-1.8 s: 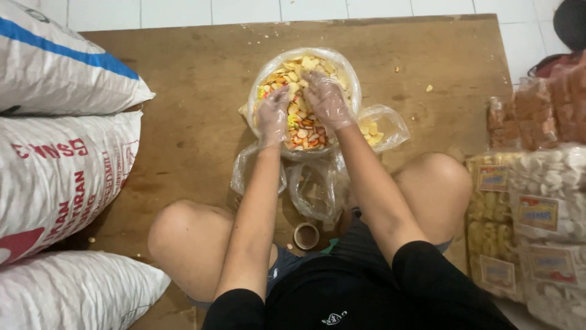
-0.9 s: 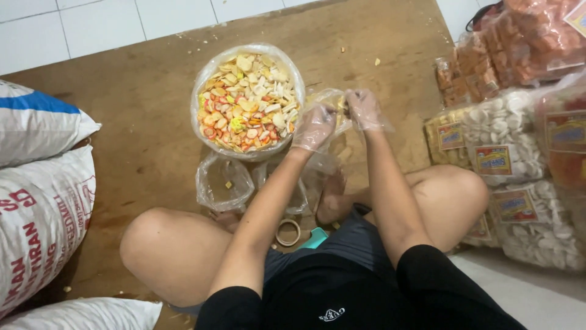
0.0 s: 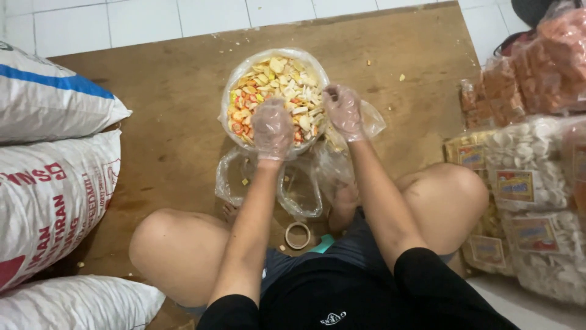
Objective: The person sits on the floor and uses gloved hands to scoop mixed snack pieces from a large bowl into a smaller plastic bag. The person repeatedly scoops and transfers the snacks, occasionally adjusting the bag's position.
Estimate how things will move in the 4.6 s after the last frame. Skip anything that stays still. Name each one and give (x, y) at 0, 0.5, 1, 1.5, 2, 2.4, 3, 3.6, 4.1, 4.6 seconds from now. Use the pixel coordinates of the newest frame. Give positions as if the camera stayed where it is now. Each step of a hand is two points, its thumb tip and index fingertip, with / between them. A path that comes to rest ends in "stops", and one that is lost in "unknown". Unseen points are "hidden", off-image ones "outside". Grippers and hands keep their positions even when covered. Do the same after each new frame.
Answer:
small bunch of pale yellow crackers: hidden hidden hidden (291, 94) (315, 96) (312, 97) (334, 90) (368, 119) hidden hidden
left hand: (283, 114)/(281, 109) (272, 112)/(271, 109) (271, 109)/(274, 108) (263, 111)/(267, 105) (258, 104)/(259, 99) (263, 117)/(266, 118) (309, 112)/(306, 112) (359, 122)/(353, 112) (277, 104)/(279, 103) (248, 95)/(244, 91)
right hand: (325, 94)/(325, 89) (289, 111)/(282, 100) (290, 107)/(286, 101) (288, 96)/(287, 90) (313, 95)/(313, 90) (313, 100)/(313, 94) (332, 91)/(332, 89) (370, 117)/(369, 117) (342, 92)/(341, 91) (285, 81)/(284, 73)

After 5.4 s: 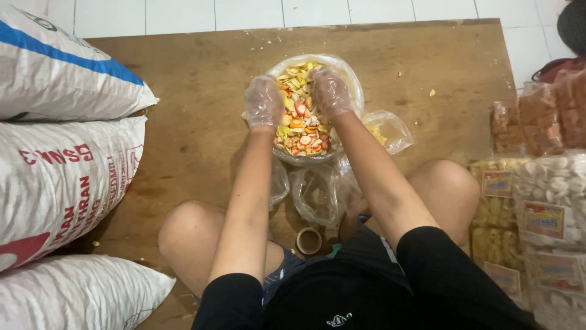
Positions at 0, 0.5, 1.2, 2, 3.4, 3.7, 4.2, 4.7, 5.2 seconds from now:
small bunch of pale yellow crackers: hidden (333, 80) (358, 94) (391, 124) hidden hidden hidden hidden hidden
left hand: (273, 86)/(274, 88) (279, 91)/(275, 89) (272, 83)/(271, 84) (380, 142)/(381, 141) (273, 130)/(273, 130) (278, 135)/(278, 132) (341, 127)/(339, 117) (391, 133)/(381, 125) (376, 137)/(383, 134)
right hand: (311, 88)/(313, 78) (334, 82)/(334, 72) (358, 92)/(358, 85) (399, 122)/(395, 115) (282, 113)/(279, 108) (295, 99)/(293, 95) (355, 102)/(357, 89) (409, 119)/(412, 111) (393, 111)/(393, 105)

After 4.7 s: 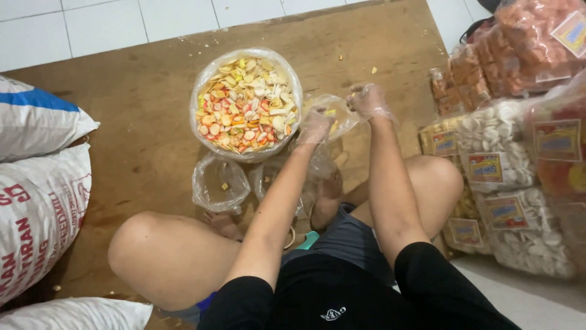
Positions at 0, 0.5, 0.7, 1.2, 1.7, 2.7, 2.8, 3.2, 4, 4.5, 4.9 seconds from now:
bright yellow cracker: hidden hidden hidden hidden hidden hidden hidden (237, 106) (235, 109) (234, 108) (281, 101)
left hand: (334, 115)/(326, 109) (310, 121)/(317, 117) (245, 98)/(249, 100) (211, 108)/(213, 106) (212, 104)/(202, 94) (241, 116)/(239, 110) (236, 114)/(236, 109) (229, 112)/(229, 114) (228, 115)/(228, 115) (227, 116)/(221, 105) (273, 104)/(270, 93)
right hand: (349, 99)/(350, 91) (335, 94)/(334, 89) (314, 82)/(312, 77) (252, 96)/(249, 85) (234, 94)/(235, 81) (238, 66)/(252, 63) (240, 69)/(249, 65) (239, 100)/(244, 96) (228, 96)/(224, 83) (237, 87)/(233, 81) (281, 88)/(277, 67)

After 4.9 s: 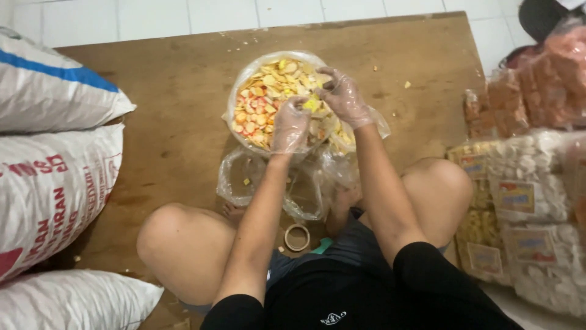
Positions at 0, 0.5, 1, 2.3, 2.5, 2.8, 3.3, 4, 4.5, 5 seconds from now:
bright yellow cracker: (311, 105) (365, 118) (360, 132) stops
left hand: (308, 106)/(306, 96) (376, 122)/(372, 108) (339, 121)/(339, 116) (286, 120)/(277, 103) (287, 122)/(278, 105) (287, 121)/(278, 105) (290, 123)/(282, 108) (287, 126)/(280, 112) (282, 122)/(279, 115) (268, 110)/(275, 108)
right hand: (317, 92)/(317, 71) (395, 109)/(393, 102) (373, 91)/(374, 87) (290, 66)/(290, 69) (295, 75)/(295, 73) (318, 78)/(319, 65) (367, 116)/(366, 115) (330, 110)/(317, 104) (318, 108)/(318, 100) (364, 93)/(365, 92)

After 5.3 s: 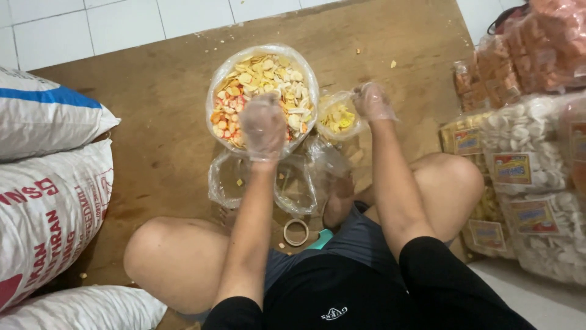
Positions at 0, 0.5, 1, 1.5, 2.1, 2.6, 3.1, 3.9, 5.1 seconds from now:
left hand: (277, 107)/(279, 104) (354, 93)/(352, 96) (277, 100)/(277, 101) (244, 79)/(243, 83) (255, 80)/(245, 82) (247, 79)/(245, 82) (299, 99)/(294, 105) (344, 110)/(344, 105) (256, 104)/(248, 85)
right hand: (353, 97)/(354, 93) (364, 78)/(364, 75) (300, 99)/(296, 95) (296, 105)/(295, 101) (295, 111)/(294, 108) (282, 92)/(285, 87) (318, 77)/(319, 69) (362, 96)/(359, 94) (256, 89)/(250, 84)

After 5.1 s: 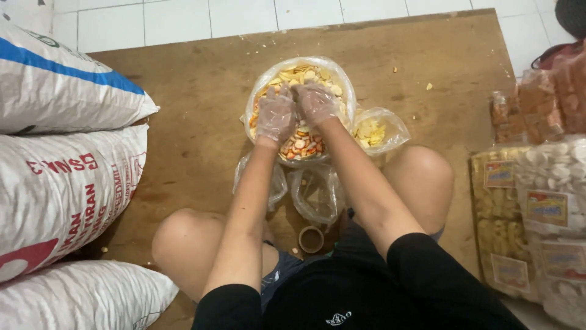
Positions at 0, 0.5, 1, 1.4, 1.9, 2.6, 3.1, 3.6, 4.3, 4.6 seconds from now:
small bunch of pale yellow crackers: hidden hidden hidden (321, 87) (315, 92) (323, 95) (381, 96) (397, 113) hidden hidden
left hand: (296, 115)/(291, 96) (299, 116)/(292, 102) (303, 96)/(300, 87) (287, 94)/(290, 99) (294, 109)/(293, 108) (306, 109)/(306, 110) (375, 141)/(377, 136) (390, 135)/(388, 125) (341, 102)/(345, 104) (296, 101)/(290, 90)
right hand: (297, 101)/(291, 95) (301, 98)/(300, 91) (319, 81)/(322, 73) (316, 88)/(315, 80) (315, 95)/(312, 87) (328, 91)/(328, 83) (385, 93)/(386, 89) (399, 110)/(399, 111) (389, 101)/(387, 99) (369, 90)/(366, 84)

